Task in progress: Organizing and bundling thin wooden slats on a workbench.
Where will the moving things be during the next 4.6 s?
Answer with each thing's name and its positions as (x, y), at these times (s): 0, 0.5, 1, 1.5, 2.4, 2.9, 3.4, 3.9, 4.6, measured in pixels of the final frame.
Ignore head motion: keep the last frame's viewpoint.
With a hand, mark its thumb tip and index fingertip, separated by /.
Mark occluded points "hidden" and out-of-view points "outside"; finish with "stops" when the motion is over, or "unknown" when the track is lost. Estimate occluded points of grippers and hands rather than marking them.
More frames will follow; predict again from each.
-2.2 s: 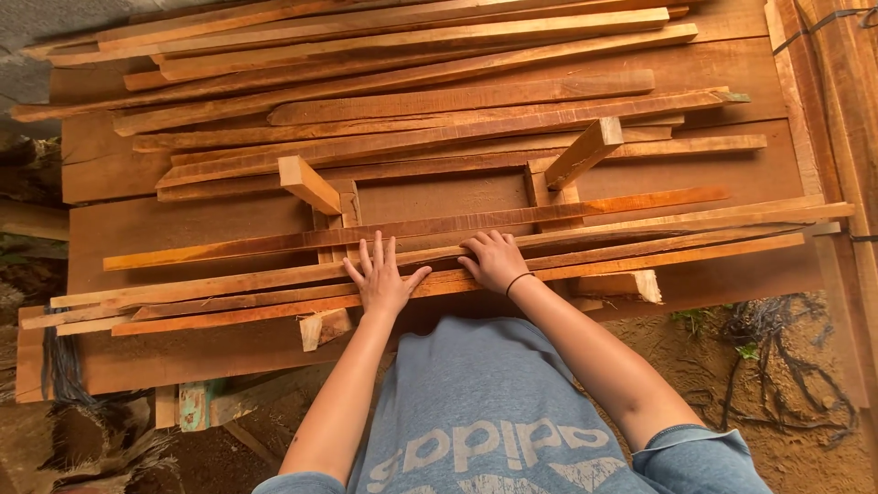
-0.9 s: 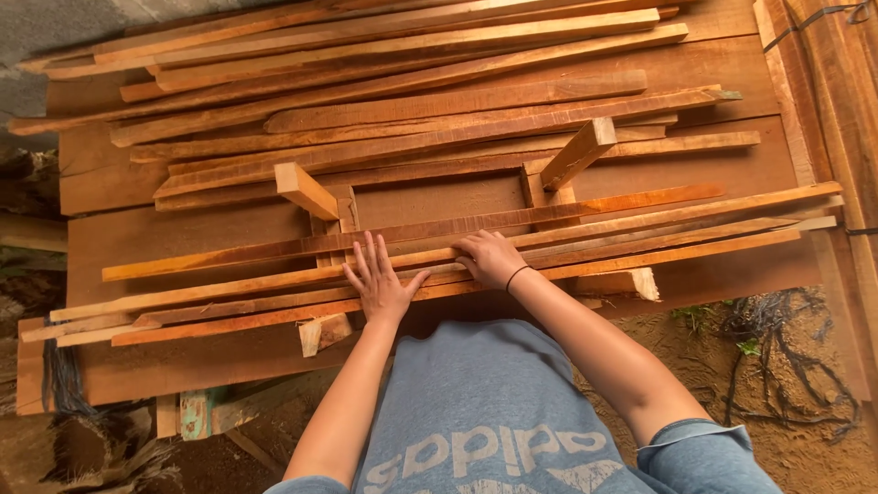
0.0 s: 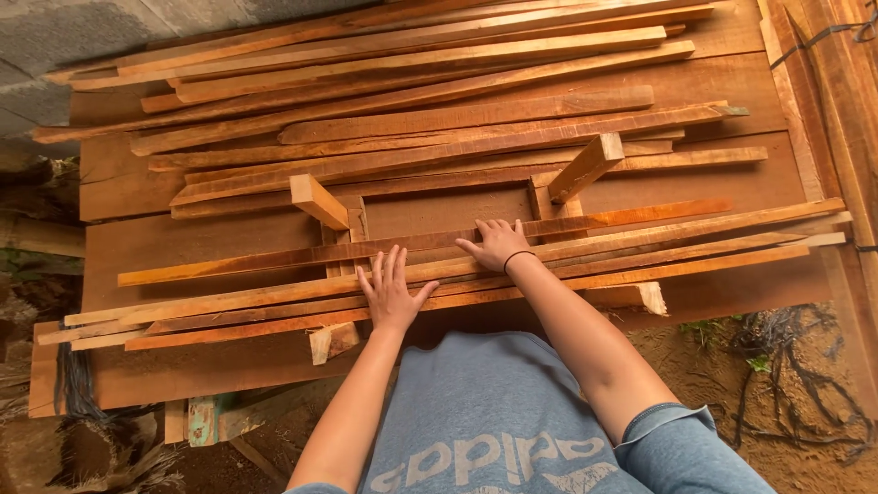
thin tapered orange wooden slat: (425, 242) (437, 258) (428, 257) (430, 246) (422, 223) stops
long golden wooden slat: (447, 268) (445, 276) (445, 270) (449, 250) (463, 230) stops
left hand: (437, 283)/(406, 251) (438, 284)/(405, 250) (434, 278)/(407, 252) (429, 261)/(412, 244) (416, 254)/(406, 265) (420, 277)/(413, 270) (422, 253)/(409, 273) (430, 268)/(413, 273) (419, 268)/(410, 285)
right hand: (458, 240)/(478, 225) (464, 256)/(477, 246) (465, 278)/(479, 252) (469, 258)/(478, 238) (480, 250)/(493, 252) (490, 274)/(502, 257) (486, 274)/(493, 253) (485, 275)/(491, 258) (469, 255)/(475, 228)

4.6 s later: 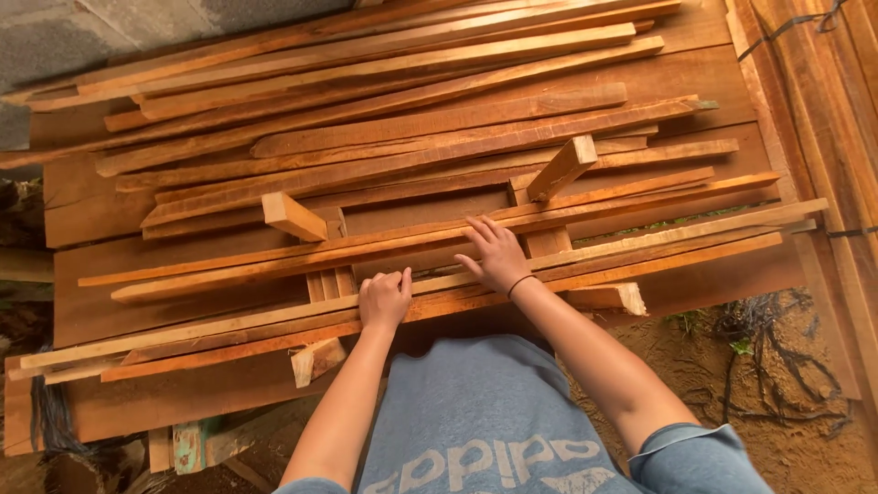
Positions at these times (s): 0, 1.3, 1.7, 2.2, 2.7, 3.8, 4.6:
thin tapered orange wooden slat: (401, 233) (401, 233) (401, 233) (401, 233) (401, 233) (427, 264) (430, 261)
long golden wooden slat: (444, 236) (454, 261) (454, 271) (459, 270) (458, 267) (447, 273) (441, 270)
left hand: (408, 273)/(399, 291) (409, 272)/(404, 289) (413, 273)/(406, 282) (414, 274)/(413, 278) (419, 271)/(418, 270) (419, 278)/(404, 256) (422, 271)/(411, 264)
right hand: (456, 258)/(461, 231) (459, 258)/(470, 251) (447, 275)/(459, 272) (450, 270)/(460, 273) (431, 268)/(445, 276) (452, 265)/(456, 255) (453, 272)/(452, 263)

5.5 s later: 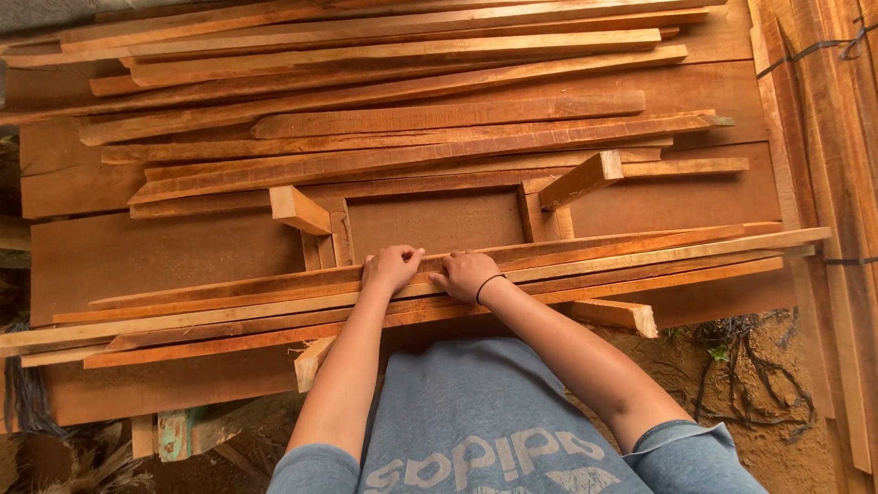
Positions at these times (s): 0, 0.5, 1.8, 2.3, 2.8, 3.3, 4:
bundle of thin wooden slats: (428, 290) (430, 292) (434, 289) (438, 286) (432, 293) (435, 306) (405, 265)
thin tapered orange wooden slat: (434, 261) (431, 261) (429, 270) (438, 269) (427, 277) (430, 284) (398, 241)
long golden wooden slat: (428, 274) (429, 274) (430, 275) (438, 272) (428, 279) (432, 289) (400, 246)
left hand: (416, 255)/(418, 258) (423, 260)/(420, 257) (423, 263)/(423, 268) (430, 266)/(424, 273) (411, 335)/(434, 330) (452, 283)/(465, 272) (425, 255)/(437, 252)
right hand: (433, 275)/(451, 271) (436, 275)/(452, 271) (439, 275)/(445, 266) (442, 290)/(453, 265) (490, 309)/(461, 267) (498, 318)/(473, 268) (457, 278)/(435, 219)

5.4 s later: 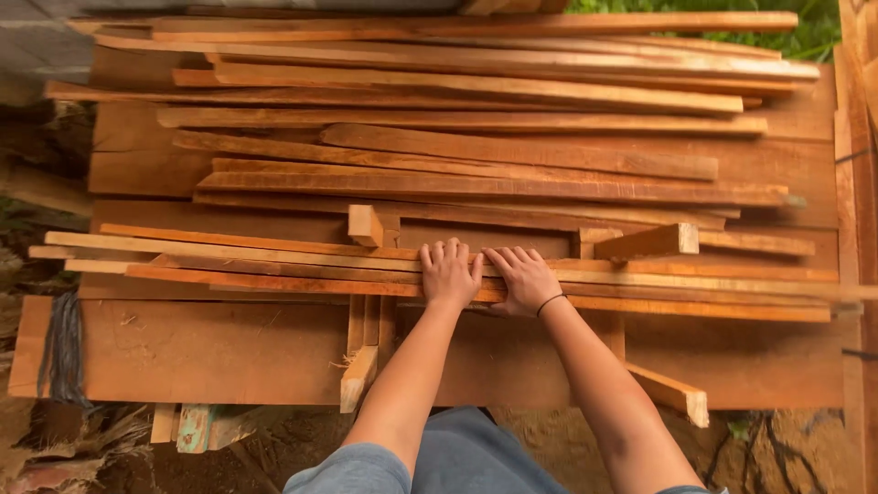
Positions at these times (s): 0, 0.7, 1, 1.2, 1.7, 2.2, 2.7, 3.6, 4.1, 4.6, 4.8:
bundle of thin wooden slats: (446, 276) (461, 263) stops
thin tapered orange wooden slat: (446, 257) (431, 237) stops
long golden wooden slat: (446, 261) (431, 241) stops
black tying strip: hidden hidden hidden hidden (141, 318) (85, 307) (190, 276) (317, 216) (398, 289) (385, 284) (336, 270)
left hand: (478, 257)/(462, 254) (266, 299)/(270, 288) (175, 329)/(180, 324) (131, 325)/(138, 323) (133, 320)/(129, 318) (51, 299)/(54, 297) (210, 275)/(228, 277) (287, 285)/(320, 264) (290, 272)/(315, 258) (335, 305)/(341, 317) (310, 319)/(318, 328)
right hand: (494, 310)/(488, 250) (259, 319)/(242, 297) (151, 336)/(150, 319) (138, 333)/(138, 318) (142, 330)/(150, 317) (109, 294)/(119, 286) (165, 233)/(156, 235) (332, 231)/(335, 231) (325, 216)/(353, 218) (329, 236)/(328, 245) (331, 257)/(318, 248)

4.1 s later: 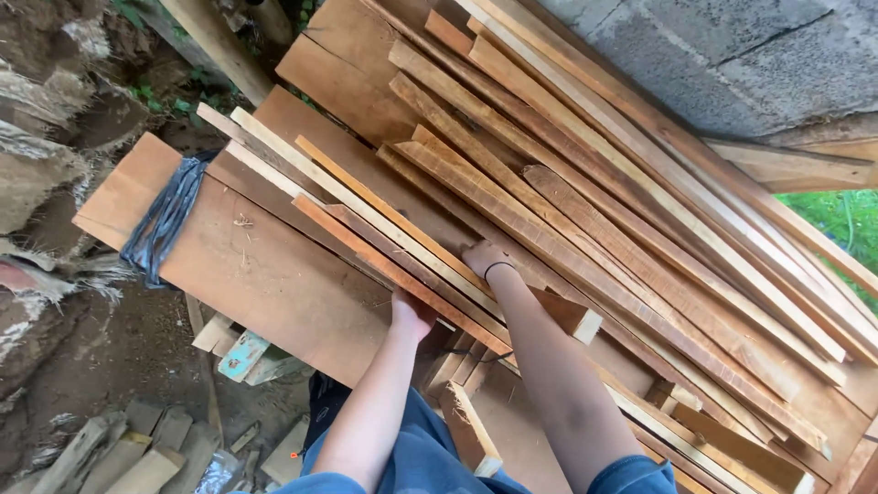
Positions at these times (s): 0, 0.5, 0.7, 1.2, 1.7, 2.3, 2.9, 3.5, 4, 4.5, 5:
bundle of thin wooden slats: (535, 361) (535, 361) (535, 361) (535, 361) (535, 361) (535, 361) (535, 361) (535, 361) (540, 376) (550, 385) (557, 381)
thin tapered orange wooden slat: (549, 346) (549, 346) (549, 346) (549, 346) (549, 346) (549, 346) (549, 346) (549, 346) (563, 366) (572, 375) (576, 370)
long golden wooden slat: (546, 350) (546, 350) (546, 350) (546, 350) (546, 350) (546, 350) (546, 350) (546, 350) (561, 370) (570, 379) (574, 373)
black tying strip: (497, 357) (506, 364) (476, 333) (440, 300) (450, 273) (462, 272) (450, 290) (462, 281) (452, 304) (451, 303) (463, 287)
left hand: (401, 280)/(426, 275) (441, 349)/(437, 361) (424, 363)/(422, 371) (448, 325)/(436, 327) (467, 287)/(449, 243) (450, 282)/(449, 277) (448, 281)/(447, 279) (459, 295)/(445, 309) (455, 333)/(447, 349) (467, 287)/(454, 299) (462, 306)/(452, 312)
right hand: (464, 247)/(481, 256) (490, 298)/(479, 301) (487, 326)/(475, 306) (468, 280)/(464, 275) (455, 290)/(453, 302) (465, 276)/(467, 279) (457, 297)/(458, 287) (475, 262)/(462, 267) (469, 259)/(467, 263) (478, 254)/(473, 254) (473, 243)/(462, 247)

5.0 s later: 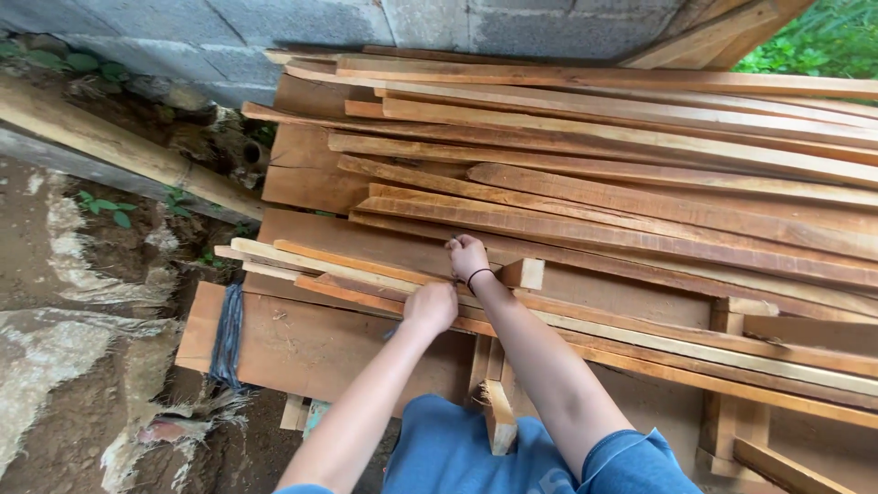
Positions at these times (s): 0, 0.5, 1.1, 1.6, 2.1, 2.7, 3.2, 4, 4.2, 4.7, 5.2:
bundle of thin wooden slats: (576, 333) (581, 337) (591, 345) stops
thin tapered orange wooden slat: (583, 314) (586, 317) (599, 328) stops
long golden wooden slat: (583, 318) (587, 321) (599, 332) stops
black tying strip: (454, 281) (457, 283) (453, 295) (450, 298) (442, 293) (440, 279) (438, 279) (440, 285) (444, 284) (441, 281) (436, 283)
left hand: (448, 295)/(447, 305) (449, 295)/(449, 306) (456, 301)/(441, 306) (457, 299)/(443, 309) (410, 277)/(417, 277) (433, 282)/(437, 269) (438, 279)/(437, 278) (435, 275)/(433, 275) (438, 273)/(437, 274) (439, 263)/(437, 268) (421, 246)/(420, 252)
right hand: (454, 241)/(447, 249) (457, 251)/(455, 251) (459, 280)/(459, 279) (454, 277)/(451, 276) (442, 276)/(441, 277) (442, 273)/(441, 281) (443, 268)/(443, 274) (445, 275)/(447, 281) (440, 287)/(447, 287) (448, 274)/(446, 271) (456, 298)/(462, 303)

